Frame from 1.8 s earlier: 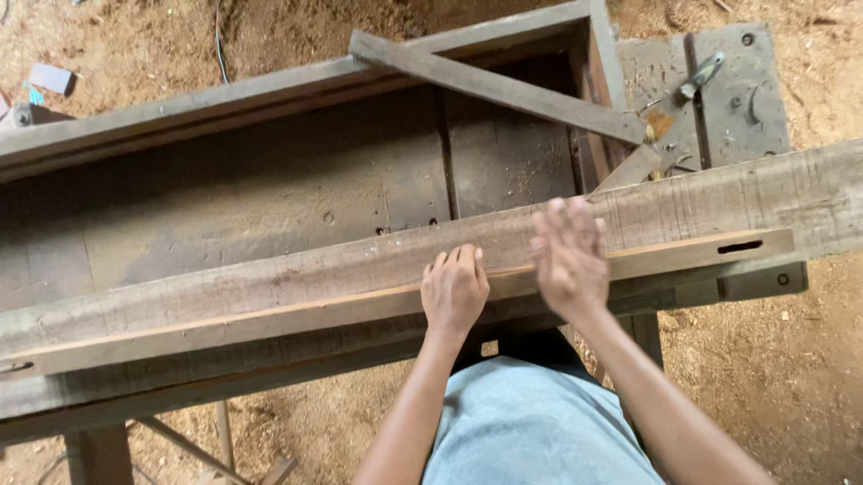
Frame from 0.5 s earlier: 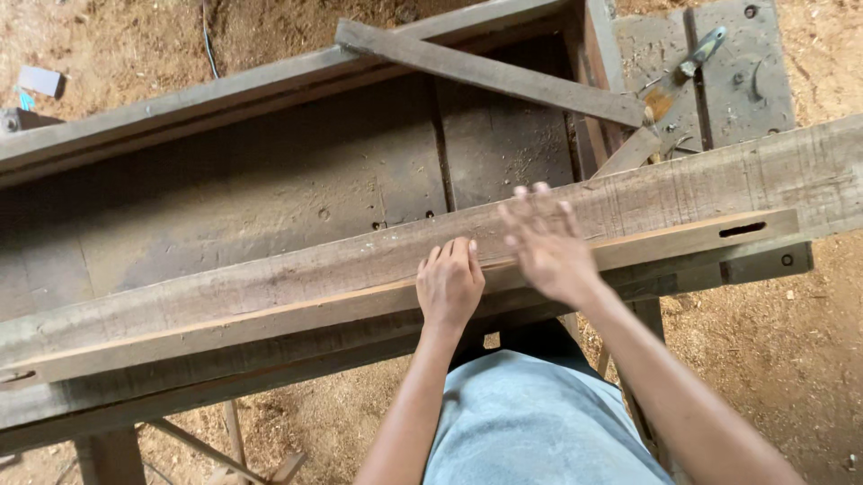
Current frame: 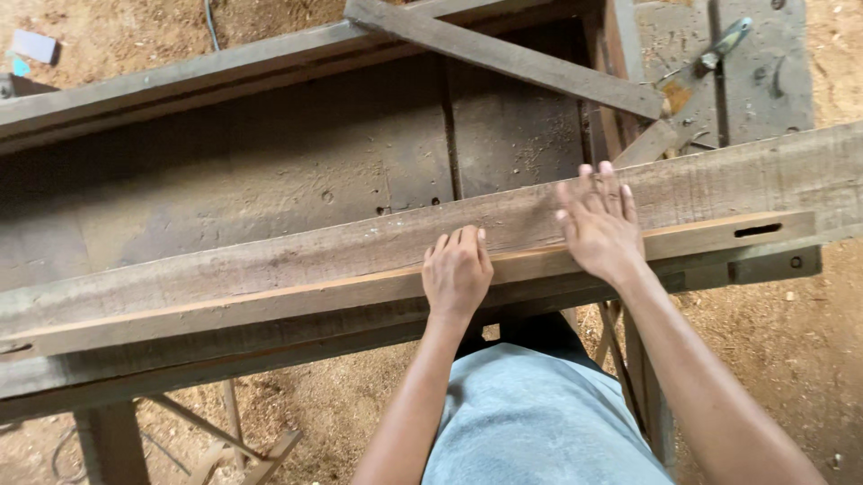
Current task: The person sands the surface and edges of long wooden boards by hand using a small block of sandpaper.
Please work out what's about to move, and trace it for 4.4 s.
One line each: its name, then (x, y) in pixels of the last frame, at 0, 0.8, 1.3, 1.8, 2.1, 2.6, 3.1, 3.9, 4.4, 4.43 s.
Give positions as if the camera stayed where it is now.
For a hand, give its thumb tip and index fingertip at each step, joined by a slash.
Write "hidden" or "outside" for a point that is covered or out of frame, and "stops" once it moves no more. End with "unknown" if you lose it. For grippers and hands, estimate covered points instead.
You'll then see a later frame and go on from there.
small dark sandpaper block: hidden hidden hidden (559, 253) (535, 265) hidden hidden hidden hidden hidden
long narrow wooden board with slotted ends: (411, 284) (410, 284) (409, 282) (409, 282) (425, 278) (439, 277) (425, 281) (420, 278) (404, 283) (407, 282)
left hand: (480, 233)/(475, 243) (478, 234)/(473, 242) (478, 232)/(473, 238) (478, 230)/(472, 238) (472, 226)/(466, 234) (469, 227)/(460, 232) (455, 236)/(446, 240) (419, 229)/(413, 238) (435, 234)/(431, 239) (435, 236)/(431, 240)
right hand: (548, 216)/(548, 184) (530, 228)/(531, 185) (569, 229)/(581, 188) (561, 223)/(573, 225) (544, 238)/(545, 201) (545, 227)/(556, 185) (524, 239)/(511, 205) (508, 226)/(513, 182) (519, 227)/(533, 182) (516, 228)/(530, 184)

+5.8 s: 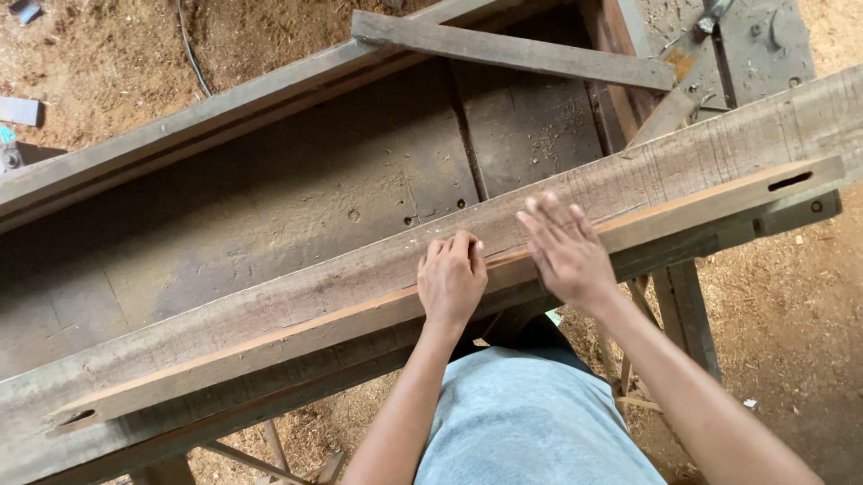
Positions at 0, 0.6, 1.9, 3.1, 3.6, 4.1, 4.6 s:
small dark sandpaper block: hidden hidden (496, 260) (535, 270) (518, 271) (502, 272) (543, 260)
long narrow wooden board with slotted ends: (448, 288) (447, 287) (460, 284) (458, 287) (455, 289) (462, 285) (466, 280)
left hand: (479, 245)/(473, 248) (477, 246)/(472, 246) (455, 238)/(451, 243) (461, 237)/(455, 243) (457, 237)/(455, 244) (459, 237)/(455, 240) (468, 251)/(459, 262)
right hand: (532, 243)/(524, 206) (505, 249)/(506, 199) (525, 231)/(497, 199) (505, 255)/(495, 206) (509, 255)/(499, 212) (504, 256)/(492, 217) (526, 237)/(527, 199)

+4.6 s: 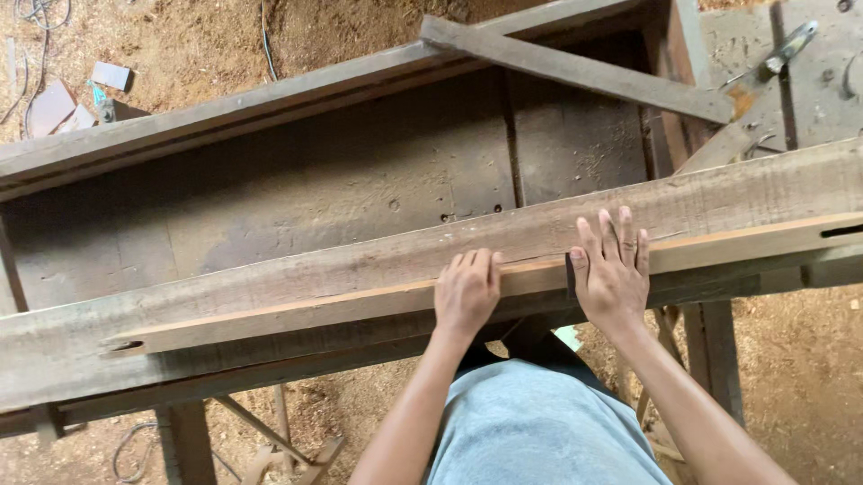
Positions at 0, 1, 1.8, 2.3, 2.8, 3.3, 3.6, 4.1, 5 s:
small dark sandpaper block: (572, 273) (562, 269) (540, 269) (518, 283) hidden hidden hidden hidden hidden
long narrow wooden board with slotted ends: (492, 282) (486, 283) (493, 283) (490, 285) (483, 285) stops
left hand: (498, 254)/(488, 263) (490, 277)/(483, 276) (492, 276)/(483, 276) (494, 278)/(486, 278) (490, 281)/(485, 276) (492, 274)/(484, 279) (493, 274)/(484, 276) (481, 265)/(477, 269) (470, 262)/(462, 267)
right hand: (557, 248)/(565, 212) (557, 245)/(566, 217) (540, 247)/(551, 222) (520, 260)/(527, 230) (502, 273)/(507, 236) (514, 269)/(515, 231) (507, 271)/(506, 236) (528, 257)/(540, 224) (531, 263)/(540, 230)

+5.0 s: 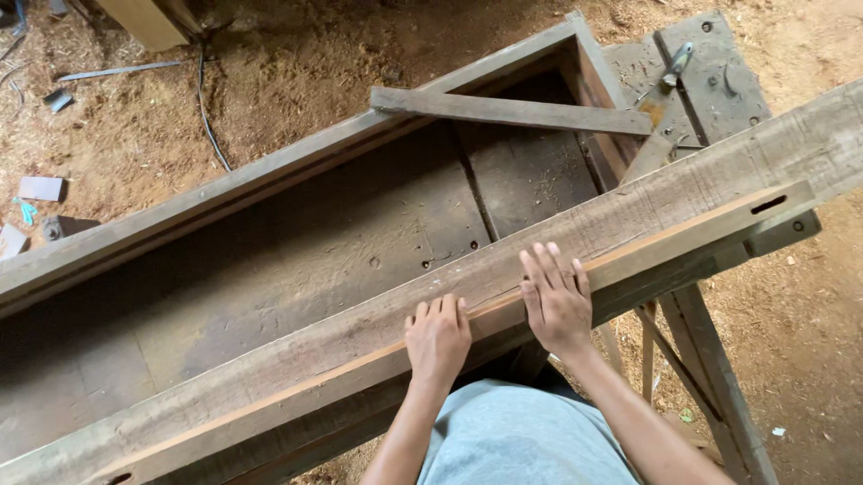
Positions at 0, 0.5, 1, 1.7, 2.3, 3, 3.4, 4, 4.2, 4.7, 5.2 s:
small dark sandpaper block: hidden hidden hidden hidden hidden hidden (493, 302) (499, 299) (537, 285) (486, 311) (542, 276)
long narrow wooden board with slotted ends: (475, 323) (475, 324) (473, 323) (471, 324) (473, 326) (476, 321) (484, 318) (483, 319) (484, 320) (486, 318) (483, 308)
left hand: (462, 302)/(454, 309) (460, 302)/(454, 309) (459, 299)/(453, 306) (460, 304)/(454, 308) (452, 304)/(446, 311) (451, 302)/(446, 310) (451, 302)/(445, 310) (453, 304)/(447, 311) (460, 320)/(451, 318) (459, 345)/(451, 321) (458, 342)/(442, 318)
right hand: (519, 290)/(518, 257) (492, 321)/(483, 284) (492, 297)/(496, 255) (479, 315)/(474, 272) (479, 317)/(467, 282) (473, 317)/(468, 275) (491, 330)/(501, 287) (492, 318)/(498, 312) (509, 304)/(515, 305) (484, 315)/(490, 319) (510, 293)/(512, 298)

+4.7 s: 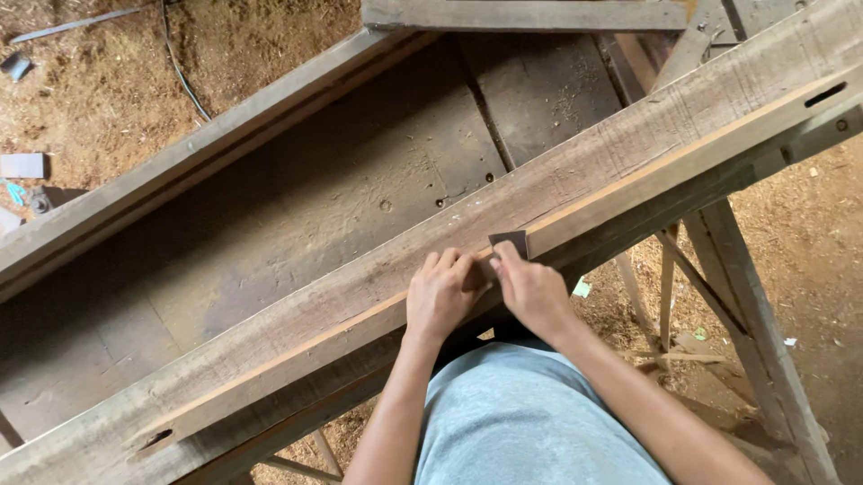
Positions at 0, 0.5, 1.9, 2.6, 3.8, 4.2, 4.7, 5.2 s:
small dark sandpaper block: (510, 245) (567, 203) (543, 211) (559, 214) (494, 233) (491, 238) (486, 245) (482, 252)
left hand: (482, 283)/(473, 258) (482, 279)/(463, 256) (484, 280)/(465, 258) (485, 291)/(473, 260) (460, 302)/(439, 268) (460, 298)/(445, 271) (463, 296)/(448, 268) (459, 291)/(452, 268)
right hand: (508, 249)/(513, 253) (533, 224)/(535, 230) (525, 238)/(524, 236) (536, 242)/(533, 237) (499, 245)/(496, 234) (501, 238)/(507, 235) (510, 233)/(512, 232) (486, 260)/(484, 247)

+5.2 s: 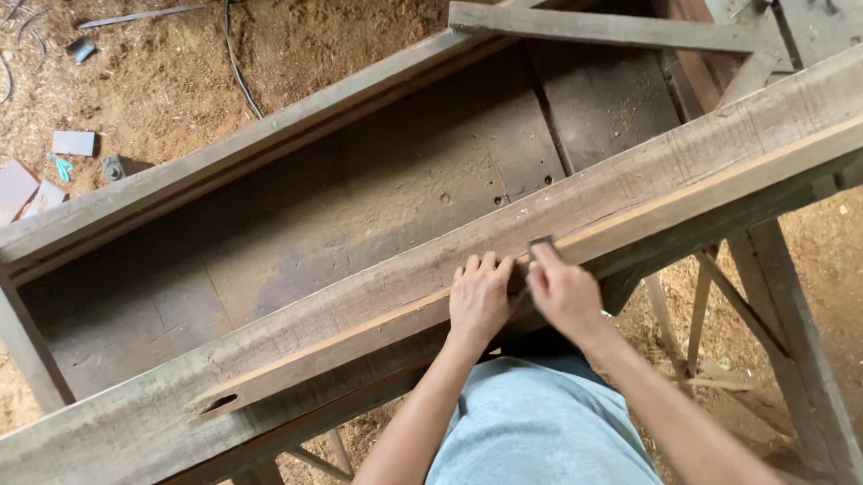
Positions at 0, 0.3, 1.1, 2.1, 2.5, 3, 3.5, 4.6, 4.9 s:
small dark sandpaper block: (542, 248) (535, 252) (523, 256) (543, 242) (570, 224) (579, 216) (565, 219) (542, 258) (528, 267)
left hand: (516, 285)/(512, 262) (514, 287)/(509, 263) (510, 287)/(505, 268) (510, 296)/(506, 264) (501, 298)/(507, 265) (500, 298)/(506, 266) (503, 296)/(507, 267) (521, 308)/(500, 253) (455, 321)/(432, 291)
right hand: (547, 256)/(545, 244) (546, 261)/(546, 249) (530, 260)/(529, 253) (554, 239)/(556, 237) (561, 244)/(561, 243) (570, 231)/(571, 224) (568, 229)/(568, 225) (530, 282)/(541, 230) (519, 293)/(526, 237)

